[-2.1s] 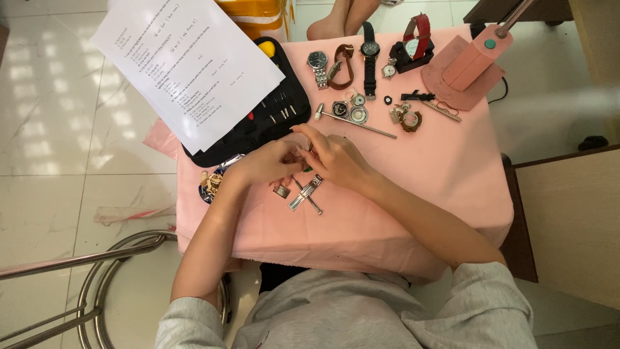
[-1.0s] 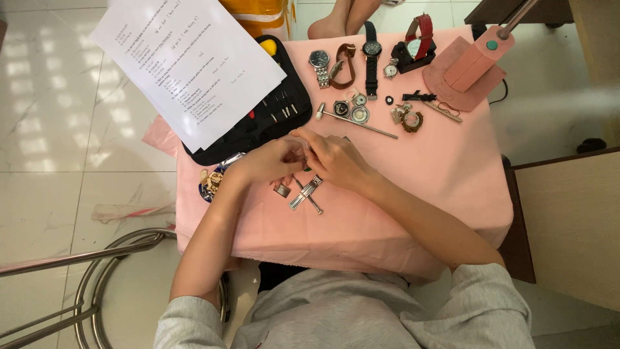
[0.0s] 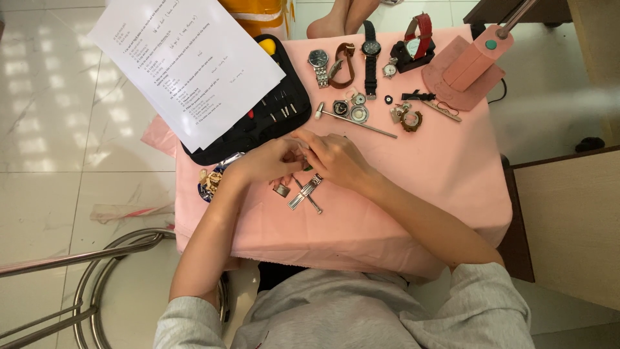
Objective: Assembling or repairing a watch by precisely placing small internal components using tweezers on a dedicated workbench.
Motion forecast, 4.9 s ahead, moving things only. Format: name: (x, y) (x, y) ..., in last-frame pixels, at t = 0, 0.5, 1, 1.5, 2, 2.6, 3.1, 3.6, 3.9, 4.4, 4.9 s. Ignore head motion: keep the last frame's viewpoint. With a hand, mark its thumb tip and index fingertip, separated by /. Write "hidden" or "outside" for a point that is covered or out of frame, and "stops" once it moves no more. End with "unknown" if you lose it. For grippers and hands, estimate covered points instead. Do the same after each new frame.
left hand: (300, 170)/(300, 171) (299, 171)/(299, 172) (301, 171)/(299, 171) (300, 170)/(300, 171) (301, 169)/(301, 170) (297, 170)/(297, 171) (297, 168)/(296, 168) (302, 169)/(307, 155) (303, 170)/(309, 153) (302, 173)/(303, 158) (302, 172)/(303, 157)

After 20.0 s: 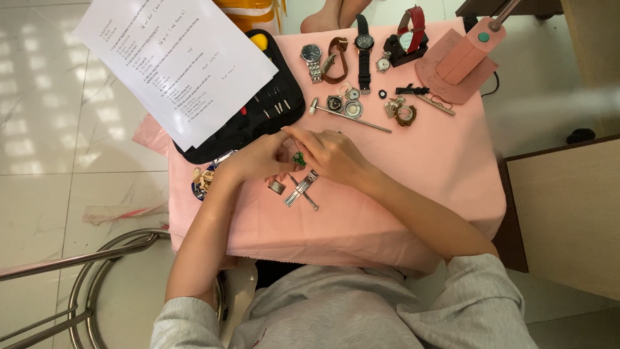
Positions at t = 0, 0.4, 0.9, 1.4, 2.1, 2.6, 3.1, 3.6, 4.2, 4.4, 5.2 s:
left hand: (294, 173)/(300, 151) (297, 172)/(305, 153) (296, 173)/(300, 150) (298, 171)/(301, 147) (296, 170)/(308, 134) (297, 168)/(307, 137) (296, 169)/(305, 142) (297, 170)/(303, 137) (297, 169)/(303, 138) (297, 169)/(302, 139) (296, 169)/(302, 148)
right hand: (302, 145)/(289, 130) (302, 145)/(290, 130) (303, 146)/(289, 124) (302, 145)/(293, 126) (305, 142)/(296, 126) (306, 140)/(296, 124) (304, 143)/(294, 127) (303, 143)/(294, 128) (305, 145)/(297, 135) (306, 146)/(296, 135) (304, 146)/(301, 141)

